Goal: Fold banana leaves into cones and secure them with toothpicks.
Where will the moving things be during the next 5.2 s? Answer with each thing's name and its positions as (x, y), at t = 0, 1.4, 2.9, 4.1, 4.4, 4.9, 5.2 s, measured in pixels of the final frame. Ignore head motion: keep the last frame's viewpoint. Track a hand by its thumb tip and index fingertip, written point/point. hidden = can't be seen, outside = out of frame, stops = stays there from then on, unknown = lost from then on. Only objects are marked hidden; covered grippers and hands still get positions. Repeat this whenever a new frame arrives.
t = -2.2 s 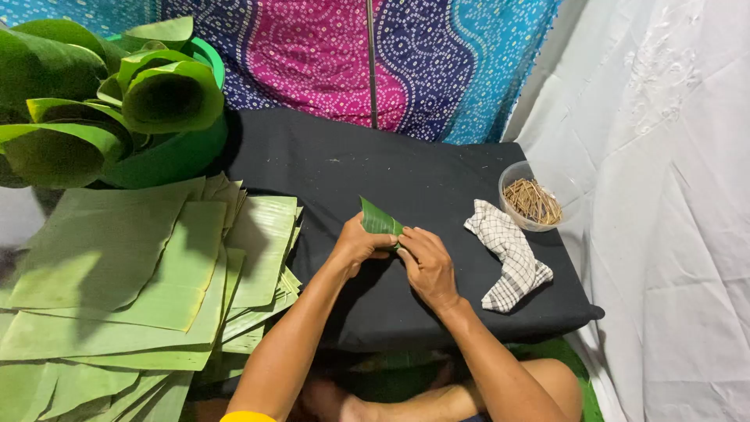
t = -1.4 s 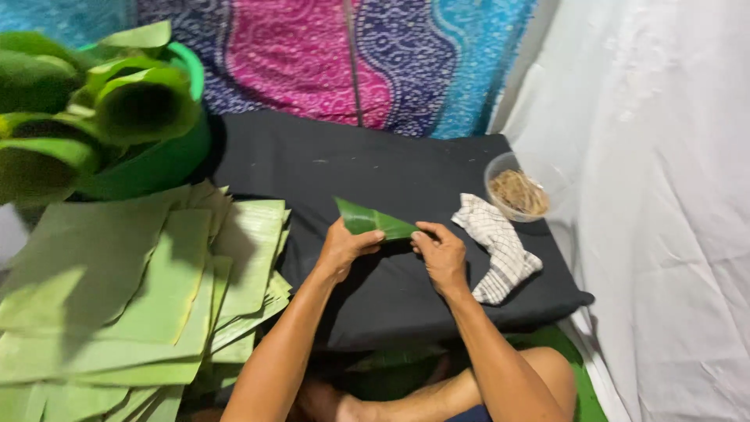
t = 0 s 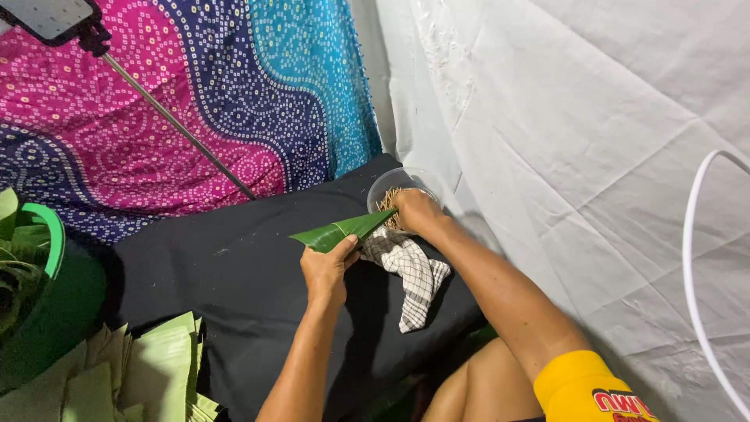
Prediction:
glossy banana leaf cone: (340, 232) (331, 243) (278, 320) (265, 343) (273, 344) (263, 346) (270, 339)
thin wooden toothpick: hidden hidden (310, 313) (296, 334) (294, 335) (291, 337) (300, 329)
left hand: (351, 238)/(338, 232) (342, 247)/(328, 242) (297, 325)/(292, 326) (281, 345)/(280, 344) (291, 350)/(288, 346) (276, 343)/(273, 341) (278, 340)/(276, 338)
right hand: (400, 217)/(395, 211) (411, 207)/(408, 199) (318, 318)/(315, 311) (303, 340)/(303, 332) (306, 338)/(307, 331) (299, 340)/(295, 333) (308, 336)/(303, 329)

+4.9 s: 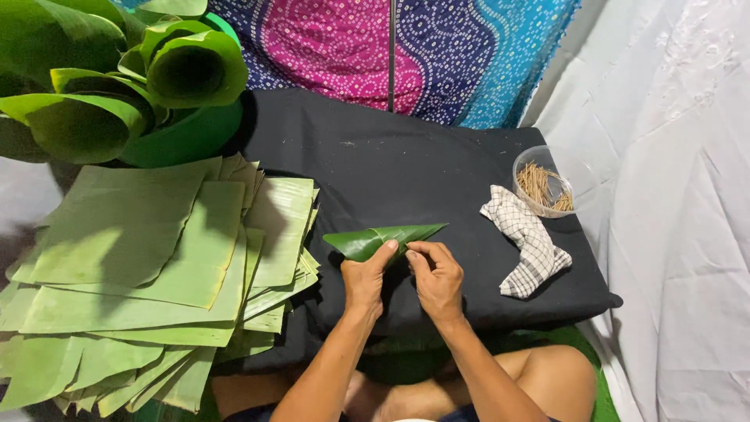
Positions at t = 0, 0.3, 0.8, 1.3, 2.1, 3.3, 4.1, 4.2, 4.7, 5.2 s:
glossy banana leaf cone: (379, 240) (384, 239) (390, 241) (387, 237) (399, 217) (422, 247) (436, 257) (437, 257) (414, 229) (411, 232)
left hand: (392, 244)/(387, 241) (394, 243)/(390, 241) (402, 245)/(397, 243) (396, 241)/(391, 236) (405, 229)/(371, 210) (402, 264)/(417, 257) (421, 272)/(451, 248) (421, 273)/(450, 249) (402, 230)/(385, 205) (407, 245)/(400, 226)
right hand: (412, 252)/(410, 245) (416, 254)/(412, 247) (420, 256)/(418, 249) (434, 237)/(454, 221) (439, 246)/(438, 240) (436, 263)/(441, 243) (445, 260)/(446, 235) (443, 261)/(445, 233) (431, 249)/(429, 228) (425, 248)/(425, 234)

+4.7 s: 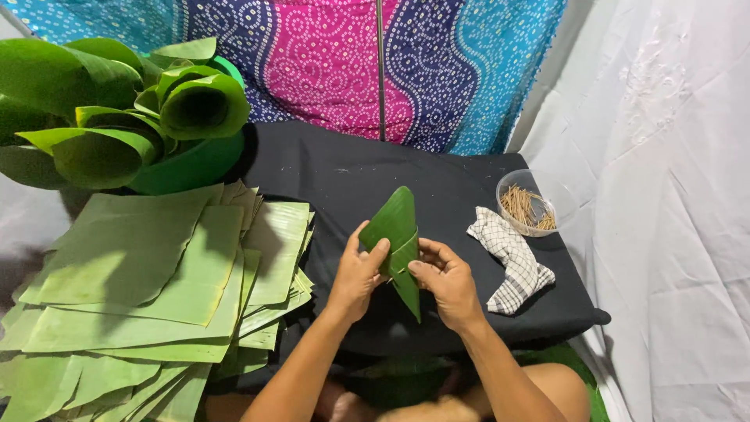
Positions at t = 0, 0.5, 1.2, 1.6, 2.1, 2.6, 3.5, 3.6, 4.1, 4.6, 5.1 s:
glossy banana leaf cone: (397, 244) (395, 248) (349, 244) (265, 229) outside outside outside stops
left hand: (387, 246)/(372, 223) (392, 260)/(387, 243) (350, 274)/(332, 240) (270, 261)/(231, 217) outside (16, 98)/outside (53, 149)/(61, 118) (45, 165)/(52, 136) (73, 255)/(48, 248) (74, 270)/(57, 256) (84, 267)/(66, 256)
right hand: (415, 264)/(414, 244) (411, 264)/(411, 250) (373, 268)/(373, 242) (334, 243)/(343, 182) (111, 75)/outside (86, 67)/outside (130, 114)/(93, 91) (136, 109)/(96, 96) (219, 225)/(218, 223) (219, 232)/(219, 233) (216, 229)/(213, 231)

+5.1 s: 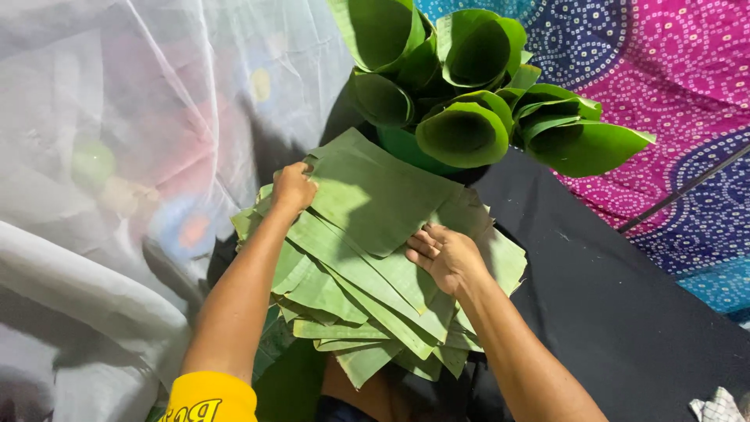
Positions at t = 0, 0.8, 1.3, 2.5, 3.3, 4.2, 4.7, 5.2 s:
rectangular banana leaf piece: (377, 193) (379, 194) (414, 222) outside (648, 409) (618, 396) (610, 394) (628, 408)
white checkered cloth: (717, 409) (717, 409) (717, 409) (717, 409) (717, 409) outside (681, 416) (606, 416)
left hand: (315, 183)/(310, 166) (317, 189)/(311, 172) (343, 202)/(342, 182) (550, 372)/(551, 344) (528, 351)/(535, 342) (515, 340)/(525, 347) (511, 345)/(524, 345) (514, 348)/(525, 350)
right hand: (430, 227)/(422, 225) (423, 226)/(423, 226) (454, 249)/(456, 250) outside outside (647, 396)/(659, 374) (608, 372)/(631, 353) (556, 371)/(560, 351)

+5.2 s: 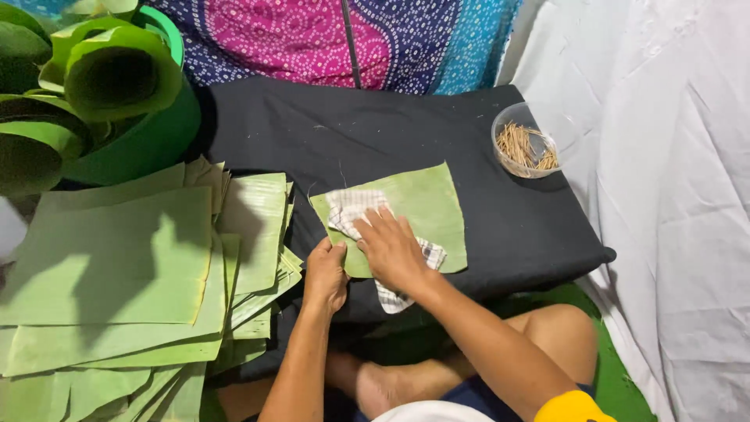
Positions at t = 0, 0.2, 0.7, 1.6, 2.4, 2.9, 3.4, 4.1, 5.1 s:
rectangular banana leaf piece: (395, 223) (386, 219) (377, 195) (390, 225) (388, 232) (393, 225) (384, 218) (411, 238) (382, 251)
white checkered cloth: (383, 244) (427, 218) (511, 192) (468, 195) (432, 194) (472, 215) (496, 223) (493, 214) (493, 214)
left hand: (343, 241)/(353, 233) (341, 241)/(350, 231) (327, 225)/(337, 208) (342, 241)/(327, 217) (345, 245)/(332, 220) (342, 245)/(331, 220) (342, 244)/(337, 214) (358, 296)/(378, 240) (409, 300)/(393, 254)
right hand: (369, 233)/(363, 215) (408, 220)/(407, 194) (522, 190)/(514, 181) (477, 185)/(481, 166) (429, 181)/(422, 164) (455, 216)/(449, 194) (480, 208)/(487, 188) (471, 236)/(461, 222) (455, 233)/(434, 227)

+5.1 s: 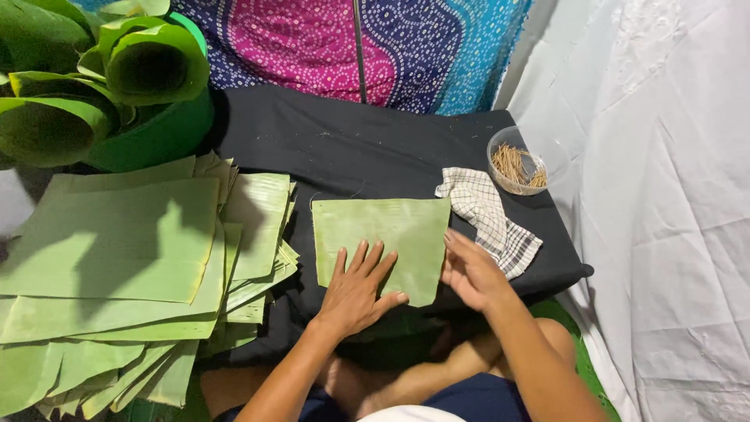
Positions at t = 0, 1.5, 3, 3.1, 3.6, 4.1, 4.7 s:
rectangular banana leaf piece: (381, 247) (393, 237) (404, 244) (404, 245) (399, 247) (402, 242) (396, 214)
left hand: (403, 295)/(391, 251) (389, 211)/(389, 196) (382, 212)/(390, 201) (380, 216)/(392, 200) (388, 223)/(396, 210) (386, 224)/(392, 208) (373, 208)/(367, 193)
right hand: (450, 234)/(431, 228) (444, 227)/(435, 206) (454, 237)/(441, 220) (453, 244)/(440, 228) (452, 250)/(440, 233) (461, 241)/(442, 224) (459, 237)/(465, 217)

